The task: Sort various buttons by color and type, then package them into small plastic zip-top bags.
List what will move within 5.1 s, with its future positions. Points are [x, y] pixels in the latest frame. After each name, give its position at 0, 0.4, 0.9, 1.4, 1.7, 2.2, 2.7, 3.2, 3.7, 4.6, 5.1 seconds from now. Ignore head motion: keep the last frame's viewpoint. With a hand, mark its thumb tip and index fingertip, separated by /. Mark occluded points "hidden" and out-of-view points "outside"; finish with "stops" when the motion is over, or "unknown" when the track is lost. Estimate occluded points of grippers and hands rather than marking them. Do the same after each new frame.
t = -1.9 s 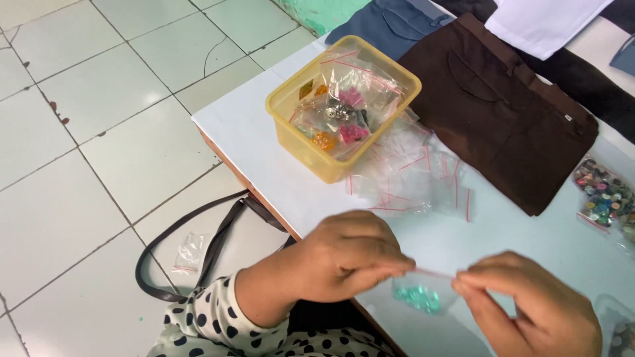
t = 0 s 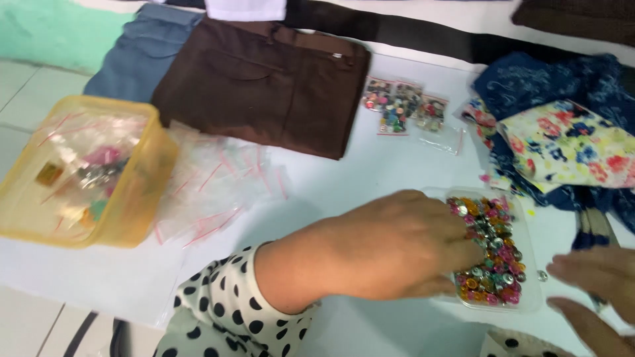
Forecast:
left hand: [451, 289]/[464, 256] [455, 299]/[459, 269] [436, 297]/[441, 279] [459, 253]/[449, 229] [461, 243]/[464, 231] [453, 244]/[452, 235] [450, 251]/[452, 241] [446, 230]/[456, 217] [441, 249]/[445, 246] [446, 254]/[451, 240] [442, 238]/[446, 242]
right hand: [559, 305]/[556, 259] [515, 208]/[508, 191] [498, 202]/[488, 191] [480, 218]/[459, 215] [504, 235]/[478, 223] [500, 242]/[463, 228] [469, 251]/[458, 243] [496, 234]/[476, 224] [468, 249]/[456, 249] [525, 260]/[500, 251] [505, 263]/[491, 258]

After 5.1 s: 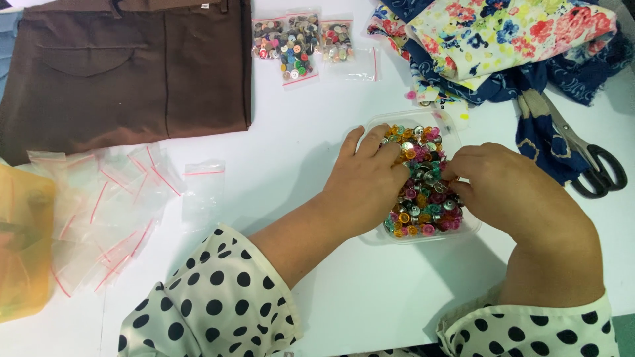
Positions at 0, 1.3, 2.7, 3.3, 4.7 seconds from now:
left hand: [387, 179]/[393, 181] [384, 179]/[398, 174] [398, 173]/[402, 172] [391, 172]/[402, 174] [295, 255]/[297, 251]
right hand: [459, 181]/[445, 181] [458, 174]/[449, 168] [448, 168]/[441, 166] [437, 166]/[429, 161] [329, 259]/[325, 252]

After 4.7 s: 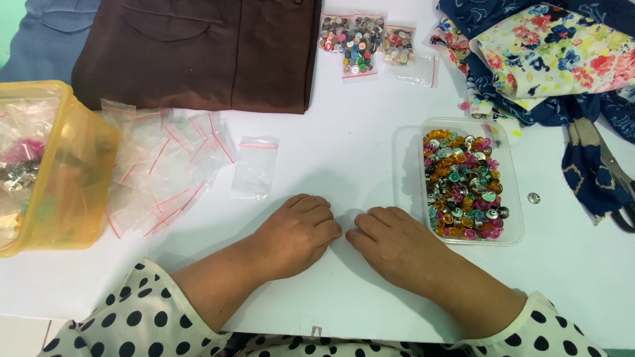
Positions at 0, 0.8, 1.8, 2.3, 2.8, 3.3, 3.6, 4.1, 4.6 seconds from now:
pink button: hidden hidden hidden [369, 201] [336, 227] [343, 234] stops
left hand: [330, 235]/[331, 232] [341, 234]/[347, 229] [440, 196]/[454, 189] [367, 206]/[368, 202] [334, 226]/[332, 224] [366, 232]/[373, 217] [448, 200]/[455, 204] [475, 201]/[462, 201] [466, 193]/[463, 193]
right hand: [359, 246]/[356, 239] [395, 226]/[384, 215] [495, 207]/[501, 196] [494, 177]/[500, 166] [358, 242]/[356, 241] [479, 190]/[467, 186] [514, 199]/[495, 194] [491, 207]/[483, 197] [488, 199]/[485, 196]

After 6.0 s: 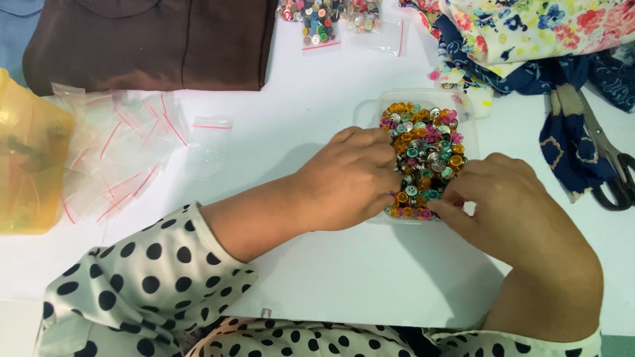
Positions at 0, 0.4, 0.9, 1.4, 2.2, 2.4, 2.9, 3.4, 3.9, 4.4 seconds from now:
pink button: hidden hidden hidden hidden [291, 175] hidden hidden hidden [292, 175] [299, 188]
left hand: [391, 193]/[385, 192] [398, 189]/[392, 189] [382, 181]/[393, 192] [381, 169]/[393, 183] [292, 176]/[290, 175] [299, 171]/[302, 165] [387, 130]/[386, 133] [369, 130]/[379, 136] [288, 170]/[286, 167] [295, 185]/[298, 185]
right hand: [435, 206]/[462, 216] [425, 204]/[448, 219] [444, 175]/[451, 170] [435, 163]/[443, 157] [322, 204]/[315, 199] [375, 162]/[372, 159] [476, 127]/[467, 116] [463, 138]/[462, 126] [330, 186]/[323, 184] [333, 197]/[317, 183]

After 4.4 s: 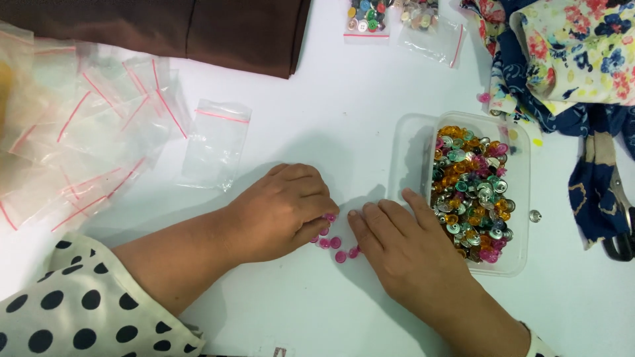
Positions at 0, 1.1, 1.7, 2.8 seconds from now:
pink button: [330, 217] [346, 227] stops
left hand: [327, 214]/[330, 214] [468, 162]/[477, 162] [466, 138]/[467, 151] [342, 198]/[346, 197]
right hand: [374, 235]/[354, 215] [479, 170]/[486, 167] [496, 164]/[505, 158] [413, 241]/[411, 232]

